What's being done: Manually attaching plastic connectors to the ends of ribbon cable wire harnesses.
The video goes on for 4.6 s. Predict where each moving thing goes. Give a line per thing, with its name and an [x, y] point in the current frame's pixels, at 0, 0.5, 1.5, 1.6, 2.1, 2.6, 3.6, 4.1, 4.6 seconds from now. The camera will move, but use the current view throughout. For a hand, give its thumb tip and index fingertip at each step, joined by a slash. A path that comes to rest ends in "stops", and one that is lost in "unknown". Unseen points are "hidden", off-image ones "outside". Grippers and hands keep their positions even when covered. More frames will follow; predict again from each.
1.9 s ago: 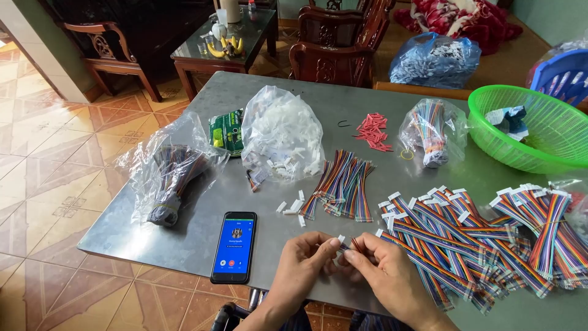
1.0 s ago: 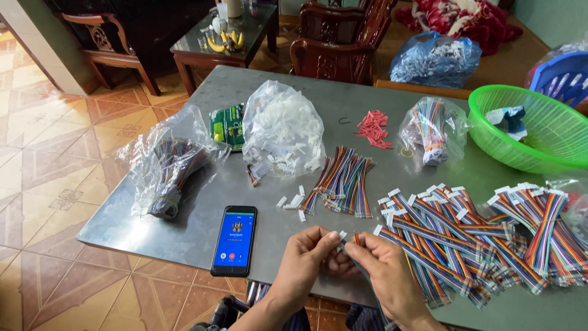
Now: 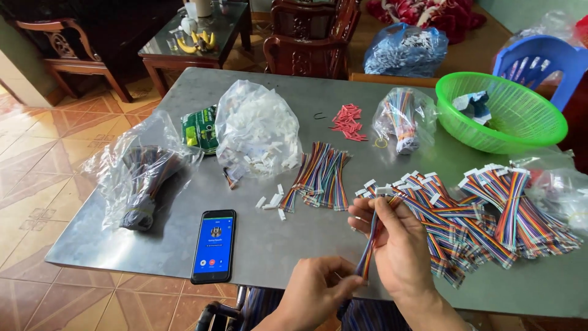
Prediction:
rainbow ribbon cable with white connector: [370, 241] [332, 215] [330, 207] [330, 206] [341, 215] [359, 242] [342, 287] [350, 284] [359, 274]
left hand: [361, 281]/[361, 284] [328, 244]/[327, 254] [330, 241]/[326, 249] [330, 241]/[328, 250] [337, 255]/[333, 262] [353, 279]/[352, 261] [325, 237]/[318, 245] [326, 236]/[324, 241] [318, 233]/[322, 226]
right hand: [380, 203]/[371, 204] [327, 241]/[326, 244] [326, 237]/[326, 240] [328, 237]/[330, 237] [342, 224]/[340, 224] [362, 212]/[353, 210] [321, 253]/[332, 265] [331, 241]/[331, 251] [342, 230]/[338, 235]

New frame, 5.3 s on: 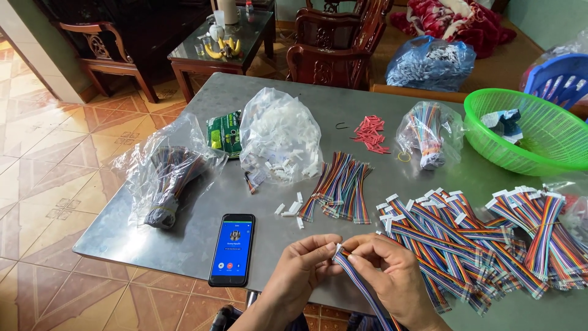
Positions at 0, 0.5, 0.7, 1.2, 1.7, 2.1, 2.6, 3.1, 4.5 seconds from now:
left hand: [336, 246]/[341, 242] [339, 247]/[344, 241] [340, 256]/[344, 243] [342, 254]/[342, 244] [341, 253]/[342, 244] [340, 254]/[341, 245] [341, 255]/[343, 247] [338, 241]/[334, 262] [330, 235]/[336, 260]

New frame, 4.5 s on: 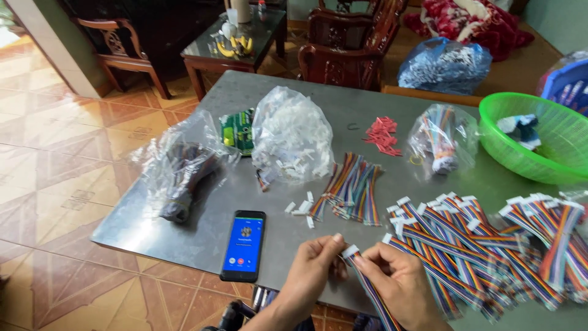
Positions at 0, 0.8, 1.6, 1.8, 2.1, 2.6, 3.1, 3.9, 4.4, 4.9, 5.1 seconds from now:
rainbow ribbon cable with white connector: [373, 292] [372, 290] [373, 289] [373, 288] [372, 289] [369, 289] [366, 283] [371, 280] [428, 264] stops
rainbow ribbon cable: hidden hidden hidden hidden hidden hidden hidden hidden hidden [376, 183] [381, 171]
left hand: [342, 235]/[347, 260] [346, 239]/[338, 259] [341, 241]/[342, 259] [346, 239]/[344, 260] [353, 241]/[343, 258] [352, 240]/[343, 257] [352, 240]/[342, 260] [346, 234]/[340, 257] [347, 238]/[348, 244] [346, 236]/[351, 247] [340, 231]/[349, 245]
right hand: [358, 262]/[366, 275] [347, 271]/[358, 277] [353, 264]/[363, 278] [352, 265]/[365, 280] [350, 266]/[364, 281] [352, 267]/[363, 281] [350, 266]/[363, 281] [355, 270]/[369, 285] [387, 198]/[389, 198] [368, 181]/[376, 173] [378, 172]/[388, 162]

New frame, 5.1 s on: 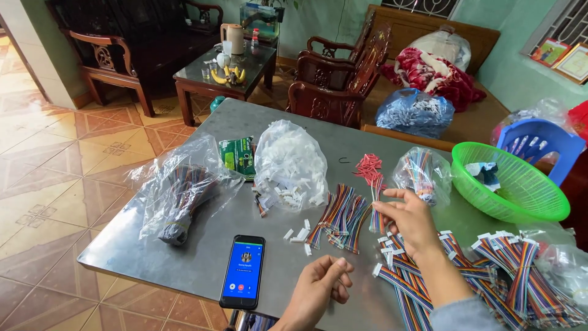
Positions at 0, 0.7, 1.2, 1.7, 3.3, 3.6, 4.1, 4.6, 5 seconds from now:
rainbow ribbon cable: [377, 204] [353, 243] [364, 238] [361, 265] [382, 323] outside outside outside outside
left hand: [343, 258]/[350, 272] [358, 274]/[348, 276] [358, 278]/[353, 286] [355, 282]/[351, 289] outside [372, 306]/[361, 306] [365, 309]/[360, 314] [365, 305]/[358, 317] [342, 284]/[331, 284]
right hand: [374, 204]/[383, 196] [381, 256]/[374, 263] [356, 277]/[356, 284] [365, 283]/[355, 281] [376, 290]/[374, 294] [364, 309]/[365, 322] [362, 318]/outside [360, 320]/outside [365, 297]/[368, 310]

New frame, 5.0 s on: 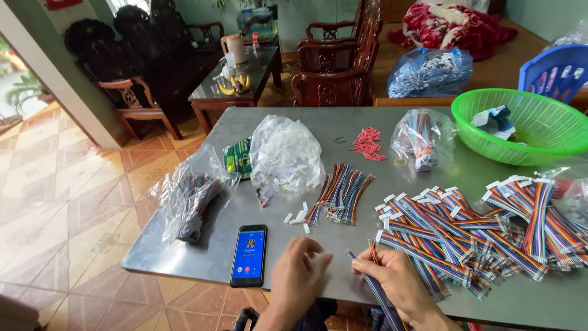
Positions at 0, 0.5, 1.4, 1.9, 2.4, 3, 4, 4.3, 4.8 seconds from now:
rainbow ribbon cable: [379, 292] [380, 291] [378, 281] [375, 283] [374, 282] [380, 287] [376, 280] stops
small white plastic connector: hidden hidden [330, 238] [340, 244] [341, 245] [344, 251] stops
left hand: [330, 255]/[321, 256] [304, 228]/[299, 233] [331, 239]/[339, 235] [336, 242]/[344, 236] [339, 244]/[346, 238] [340, 248]/[347, 241] [342, 256]/[348, 247] stops
right hand: [353, 263]/[357, 275] [353, 262]/[358, 274] [353, 256]/[367, 266] [350, 258]/[358, 270] [350, 258]/[359, 271] [353, 260]/[359, 269] [352, 259]/[356, 271] stops

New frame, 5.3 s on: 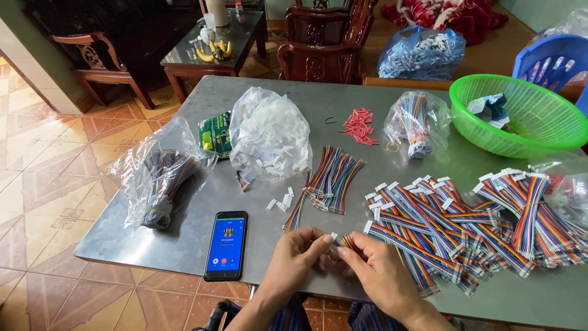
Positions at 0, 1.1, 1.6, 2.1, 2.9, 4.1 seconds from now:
rainbow ribbon cable: [360, 268] [356, 276] [357, 277] [367, 276] [342, 214] [350, 278]
small white plastic connector: [334, 237] [332, 237] [335, 239] [349, 222] [344, 162] [322, 238]
left hand: [330, 237]/[332, 249] [330, 234]/[327, 253] [332, 236]/[326, 255] [337, 241]/[340, 247] [342, 253]/[331, 266] [343, 245]/[340, 226]
right hand: [338, 250]/[342, 263] [338, 244]/[337, 258] [333, 252]/[341, 266] [350, 235]/[352, 242] [340, 246]/[342, 250] [340, 245]/[347, 259]

